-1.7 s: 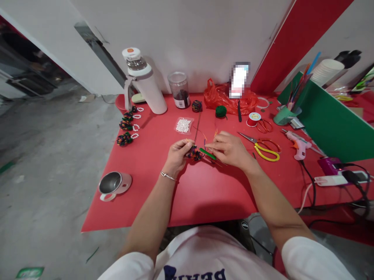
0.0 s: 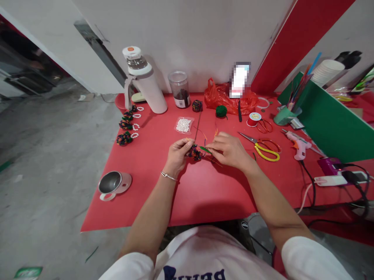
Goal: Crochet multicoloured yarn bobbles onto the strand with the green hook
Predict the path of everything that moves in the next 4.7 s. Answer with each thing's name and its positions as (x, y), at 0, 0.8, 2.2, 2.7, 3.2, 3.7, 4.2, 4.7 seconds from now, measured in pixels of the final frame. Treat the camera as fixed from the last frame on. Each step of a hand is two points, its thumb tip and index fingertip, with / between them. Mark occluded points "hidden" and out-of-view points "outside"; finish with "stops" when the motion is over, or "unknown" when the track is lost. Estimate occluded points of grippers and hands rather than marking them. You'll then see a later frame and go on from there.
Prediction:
green crochet hook: (206, 150) (206, 150) (206, 148) (205, 149) (208, 157) (209, 162) stops
multicoloured crocheted bobble strand: (195, 153) (195, 153) (199, 152) (200, 150) stops
left hand: (195, 142)/(192, 142) (195, 142)/(193, 142) (202, 146)/(199, 134) (201, 143)/(194, 140) (202, 144)/(199, 140) (205, 146)/(203, 143) stops
right hand: (209, 148)/(206, 151) (209, 148)/(206, 151) (207, 147)/(204, 148) (207, 144)/(204, 146) (209, 143)/(207, 144) (209, 144)/(202, 142) (209, 144)/(202, 141) (210, 143)/(205, 144)

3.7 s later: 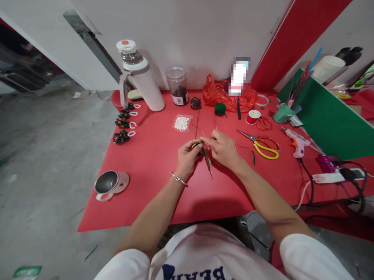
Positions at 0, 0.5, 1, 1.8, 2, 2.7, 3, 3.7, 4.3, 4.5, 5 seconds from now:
green crochet hook: (207, 160) (204, 160) (207, 160) (207, 155) (208, 153) (214, 144) (218, 144) (214, 142) (211, 140) (210, 139) (223, 149)
multicoloured crocheted bobble strand: (200, 149) (199, 149) (201, 148) (196, 148) (197, 146) (197, 145) (197, 152) (197, 156) (197, 159) (195, 159) (204, 153)
thin red thread: hidden hidden hidden (231, 126) (224, 130) (231, 144) (233, 145) (213, 153) (239, 139) (236, 146) (240, 145)
left hand: (204, 145)/(201, 142) (204, 144)/(202, 142) (206, 146)/(202, 142) (201, 143)/(197, 141) (200, 142)/(197, 141) (196, 139)/(192, 138) (198, 142)/(194, 142) unknown
right hand: (208, 142)/(200, 140) (207, 142)/(201, 139) (208, 141)/(204, 142) (222, 130)/(222, 125) (222, 130)/(219, 129) (204, 141)/(196, 135) (205, 141)/(199, 142) (218, 154)/(214, 151) (234, 141)/(235, 131) (200, 146)/(198, 138) (207, 144)/(203, 146)

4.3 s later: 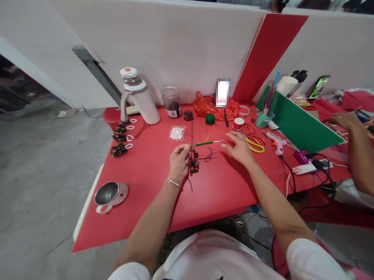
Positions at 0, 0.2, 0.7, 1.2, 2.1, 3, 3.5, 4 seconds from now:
green crochet hook: (204, 144) (204, 143) (215, 150) (211, 155) (213, 149) (212, 149) (209, 154) (206, 161)
multicoloured crocheted bobble strand: (194, 162) (192, 162) (199, 155) (197, 155) (195, 156) (197, 154) (191, 152) (188, 149)
left hand: (191, 145)/(188, 148) (192, 145)/(189, 146) (199, 149)/(193, 139) (197, 150)/(190, 137) (196, 150)/(191, 140) (197, 150)/(190, 139) (196, 150)/(190, 140) (194, 149)/(187, 139)
right hand: (224, 144)/(224, 136) (195, 149)/(193, 143) (201, 147)/(198, 150) (199, 151)/(194, 149) (201, 148)/(196, 145) (201, 148)/(195, 142) (199, 154)/(193, 145) (196, 157)/(191, 152)

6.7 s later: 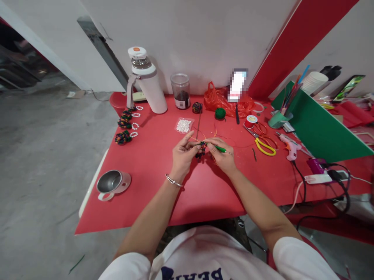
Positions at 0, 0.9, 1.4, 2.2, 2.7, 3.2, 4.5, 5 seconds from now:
multicoloured crocheted bobble strand: (201, 151) (199, 153) (200, 154) (198, 157) (198, 157) (198, 161) (203, 151) (203, 154)
left hand: (202, 147)/(195, 131) (201, 145)/(196, 135) (199, 145)/(197, 136) (198, 148)/(199, 139) (197, 150)/(200, 141) (199, 152)/(203, 143) (200, 147)/(200, 139) (203, 148)/(200, 139)
right hand: (208, 144)/(204, 142) (206, 149)/(201, 147) (205, 151)/(200, 147) (212, 150)/(208, 145) (213, 151)/(210, 148) (217, 146)/(212, 146) (214, 141)/(209, 139) (215, 140)/(211, 140)

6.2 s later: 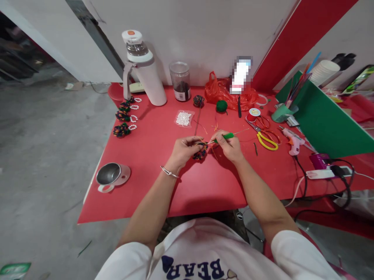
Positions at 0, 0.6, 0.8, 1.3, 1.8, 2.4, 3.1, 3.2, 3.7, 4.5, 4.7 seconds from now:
green crochet hook: (225, 137) (216, 152) (216, 151) (225, 139) (218, 146) (215, 150) (221, 144) (222, 145) (225, 144) (226, 140) (218, 140)
left hand: (206, 148)/(203, 139) (199, 141)/(197, 136) (199, 145)/(199, 138) (200, 148)/(202, 142) (200, 144)/(201, 136) (202, 139)/(197, 130) (199, 141)/(198, 134) (199, 142)/(198, 134) (197, 142)/(198, 136) (196, 143)/(199, 137) (200, 142)/(199, 132)
right hand: (217, 135)/(212, 142) (203, 149)/(198, 144) (204, 150)/(199, 146) (215, 136)/(210, 142) (206, 146)/(201, 142) (203, 147)/(200, 141) (207, 145)/(204, 141) (208, 146)/(205, 142) (210, 146)/(207, 142) (214, 139)/(211, 140) (212, 138)/(209, 136)

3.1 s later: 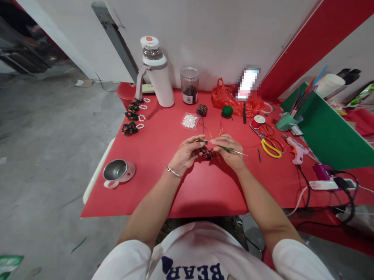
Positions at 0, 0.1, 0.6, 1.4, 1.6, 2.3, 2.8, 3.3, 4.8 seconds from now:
green crochet hook: (227, 149) (228, 149) (231, 148) (232, 145) (224, 144) (221, 150) (229, 145) (231, 147) (212, 131)
multicoloured crocheted bobble strand: (207, 152) (206, 153) (205, 152) (204, 153) (206, 152) (205, 152) (199, 154) (200, 152) (208, 153)
right hand: (213, 149)/(211, 145) (214, 150)/(212, 145) (216, 149)/(214, 146) (221, 143)/(217, 143) (219, 142)/(215, 140) (212, 147)/(208, 142) (218, 147)/(215, 143) (221, 148)/(218, 145) (210, 147)/(209, 144)

